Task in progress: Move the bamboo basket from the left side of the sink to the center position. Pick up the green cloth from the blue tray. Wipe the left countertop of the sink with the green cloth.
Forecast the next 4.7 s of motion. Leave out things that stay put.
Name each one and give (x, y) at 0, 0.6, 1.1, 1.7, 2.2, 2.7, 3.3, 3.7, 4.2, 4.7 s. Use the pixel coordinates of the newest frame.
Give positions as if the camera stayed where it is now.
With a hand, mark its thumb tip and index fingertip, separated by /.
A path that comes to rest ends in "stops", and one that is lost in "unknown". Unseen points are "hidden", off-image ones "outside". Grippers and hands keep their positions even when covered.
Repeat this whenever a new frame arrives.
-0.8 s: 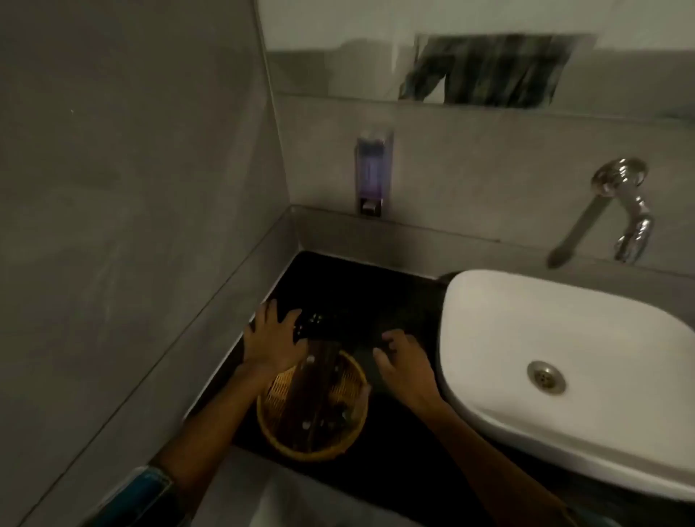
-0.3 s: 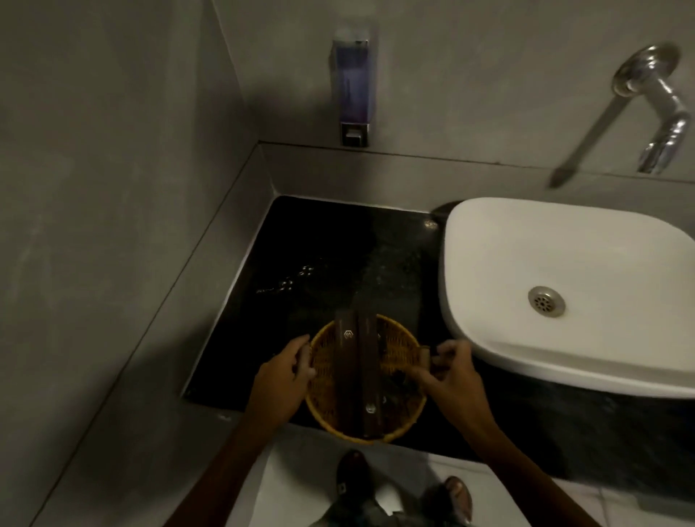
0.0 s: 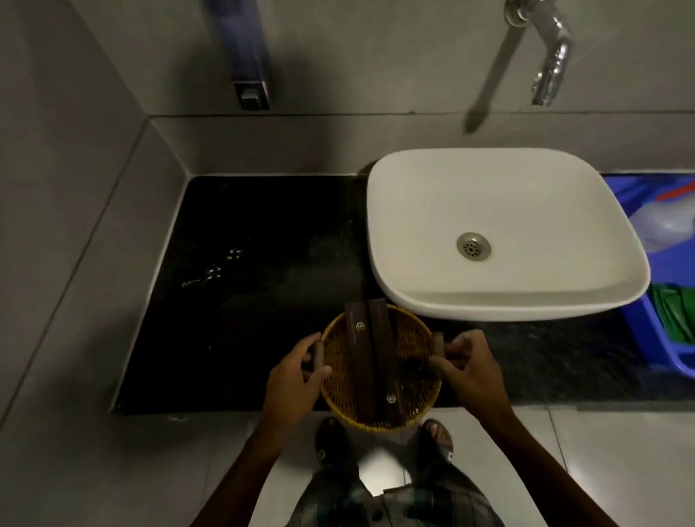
round bamboo basket: (379, 367) (363, 370) stops
folded green cloth: (675, 312) (675, 312) outside (535, 295) (192, 337) (185, 305) (227, 275) (239, 214) (220, 287) (257, 215)
left hand: (327, 370)/(316, 334) (652, 325)/(655, 303) outside/(694, 315) (535, 305)/(489, 273) (192, 341)/(149, 320) (220, 303)/(198, 284) (247, 298)/(241, 266) (265, 237)/(263, 218) (246, 313)/(241, 287) (286, 234)/(278, 214)
right hand: (428, 362)/(449, 348) outside outside (538, 308)/(534, 300) (221, 326)/(239, 302) (312, 247)/(330, 234) (314, 245)/(329, 231) (317, 244)/(330, 230) (319, 245)/(330, 231) (316, 242)/(325, 227)

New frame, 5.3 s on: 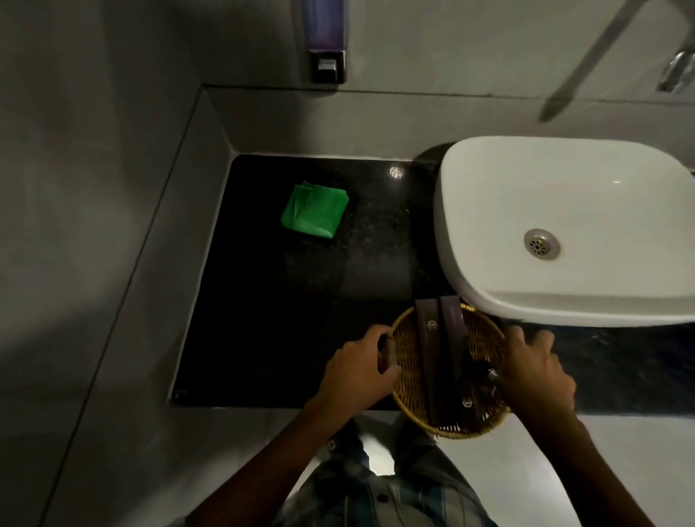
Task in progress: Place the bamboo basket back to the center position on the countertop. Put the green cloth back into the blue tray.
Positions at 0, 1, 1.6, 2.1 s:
round bamboo basket: (451, 369) (329, 299) stops
folded green cloth: (315, 210) (318, 203) (638, 160) outside
left hand: (399, 365)/(390, 328) (315, 205)/(293, 202) (598, 173)/(575, 170) outside
right hand: (492, 364)/(506, 346) (414, 269)/(422, 247) (643, 182)/(628, 180) outside

